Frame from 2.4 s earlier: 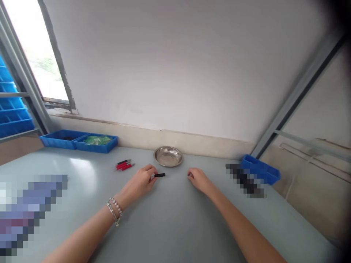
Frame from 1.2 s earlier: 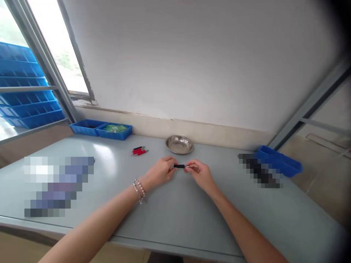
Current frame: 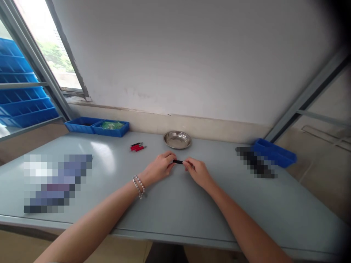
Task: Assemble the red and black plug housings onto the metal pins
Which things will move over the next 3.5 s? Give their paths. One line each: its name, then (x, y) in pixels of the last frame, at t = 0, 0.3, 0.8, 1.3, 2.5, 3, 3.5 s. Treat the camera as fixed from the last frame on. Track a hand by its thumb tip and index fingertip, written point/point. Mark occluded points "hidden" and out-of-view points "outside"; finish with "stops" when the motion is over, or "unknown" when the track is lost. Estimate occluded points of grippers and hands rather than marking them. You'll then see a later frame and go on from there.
black plug with metal pin: (178, 161) (178, 160) (179, 161) (178, 161) (130, 138) (135, 142) (135, 143)
left hand: (173, 164)/(177, 162) (173, 163)/(177, 161) (173, 163)/(177, 161) (173, 163)/(177, 161) (129, 141)/(131, 138) (132, 141)/(132, 142) (132, 144)/(132, 146)
right hand: (184, 163)/(185, 170) (183, 165)/(183, 162) (185, 163)/(184, 167) (184, 162)/(185, 167) (187, 161)/(186, 161) (272, 149)/(269, 149) unknown

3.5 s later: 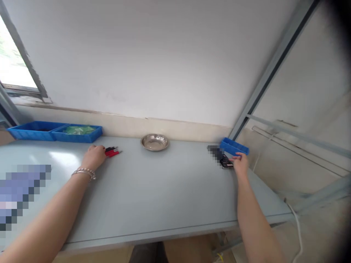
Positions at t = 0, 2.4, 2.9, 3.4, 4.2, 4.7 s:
left hand: (105, 151)/(105, 152) (104, 146)/(105, 145) (101, 148)/(104, 147) (107, 149)/(109, 148) (126, 152)/(124, 150) (105, 148)/(109, 145)

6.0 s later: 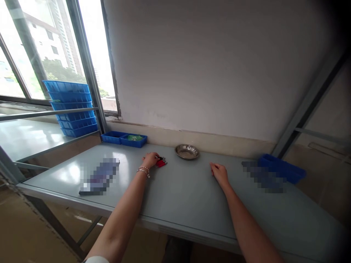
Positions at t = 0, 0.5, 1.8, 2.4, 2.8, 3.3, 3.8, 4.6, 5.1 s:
red plug with metal pin: (162, 164) (162, 165) hidden (188, 168) (193, 170) (193, 166) (195, 167) (190, 164) (191, 166)
left hand: (159, 159)/(159, 158) (165, 166)/(161, 157) (163, 164)/(162, 163) (187, 171)/(189, 169) (191, 172)/(192, 168) (191, 167)/(188, 167) (191, 167)/(189, 172) (187, 162)/(183, 171) (187, 162)/(182, 171)
right hand: (210, 163)/(212, 171) (211, 162)/(213, 171) (205, 162)/(208, 171) (192, 164)/(193, 172) (194, 162)/(193, 171) (197, 160)/(199, 172) (198, 160)/(201, 172) (193, 164)/(196, 167) (195, 162)/(198, 167)

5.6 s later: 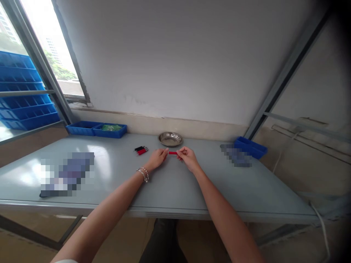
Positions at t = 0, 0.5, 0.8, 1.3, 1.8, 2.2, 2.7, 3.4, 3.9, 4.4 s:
red plug with metal pin: (173, 153) (171, 153) (173, 154) (170, 151) (135, 135) (134, 149) stops
red plug with metal pin: (142, 153) (142, 153) (142, 153) (142, 153) (142, 153) (142, 153) (142, 153) (142, 153) (143, 152) (162, 151)
left hand: (170, 149)/(164, 159) (169, 148)/(165, 159) (171, 150)/(165, 159) (167, 146)/(163, 159) (133, 137)/(134, 139) (131, 148)/(130, 149) (131, 150)/(132, 149) (136, 147)/(137, 147) (145, 153)/(144, 154) (164, 154)/(163, 153)
right hand: (176, 150)/(179, 154) (175, 152)/(178, 152) (176, 150)/(179, 153) (178, 151)/(180, 149) (194, 151)/(194, 152) (196, 159)/(195, 159) (195, 157)/(194, 158) (195, 157)/(194, 157) (196, 157)/(194, 158) (181, 149)/(182, 153)

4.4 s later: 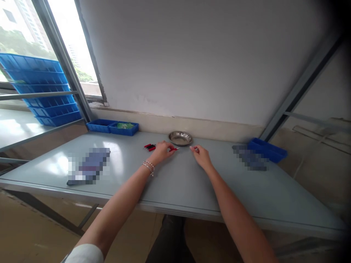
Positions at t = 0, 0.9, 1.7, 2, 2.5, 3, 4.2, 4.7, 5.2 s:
red plug with metal pin: (172, 149) (186, 150) (184, 150) (183, 150) (184, 150) (178, 145) hidden hidden hidden
left hand: (174, 152)/(173, 151) (181, 151)/(180, 154) (179, 148)/(178, 154) (177, 145)/(174, 155) (181, 150)/(180, 149) (173, 141)/(172, 151) (154, 145)/(152, 145) (153, 149)/(154, 150) (154, 150)/(154, 152)
right hand: (191, 148)/(192, 152) (190, 147)/(192, 155) (188, 148)/(190, 151) (186, 150)/(188, 151) (188, 148)/(190, 151) (190, 148)/(193, 148) (203, 155)/(202, 155) (203, 155)/(201, 155) (200, 154)/(202, 154)

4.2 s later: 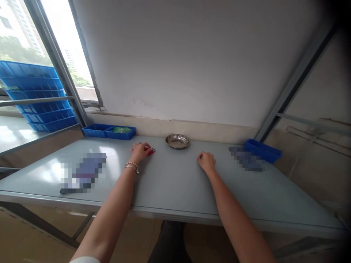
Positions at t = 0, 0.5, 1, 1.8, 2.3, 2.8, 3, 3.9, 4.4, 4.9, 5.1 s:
red plug with metal pin: (150, 153) hidden hidden hidden (156, 151) (164, 154) (167, 155) (181, 155) (182, 152) (182, 152) (178, 148)
left hand: (151, 149)/(150, 149) (151, 153)/(152, 154) (152, 154)/(151, 155) (153, 154)/(152, 154) (157, 153)/(156, 153) (165, 156)/(165, 155) (166, 157)/(167, 156) (180, 158)/(181, 156) (180, 153)/(178, 155) (178, 151)/(177, 160) (175, 148)/(174, 157)
right hand: (200, 157)/(199, 157) (201, 157)/(199, 158) (198, 156)/(200, 157) (198, 157)/(201, 157) (197, 158)/(199, 158) (197, 158)/(199, 159) (197, 158)/(198, 159) (183, 151)/(186, 160) (186, 149)/(188, 157) (186, 151)/(187, 154) (187, 151)/(189, 151)

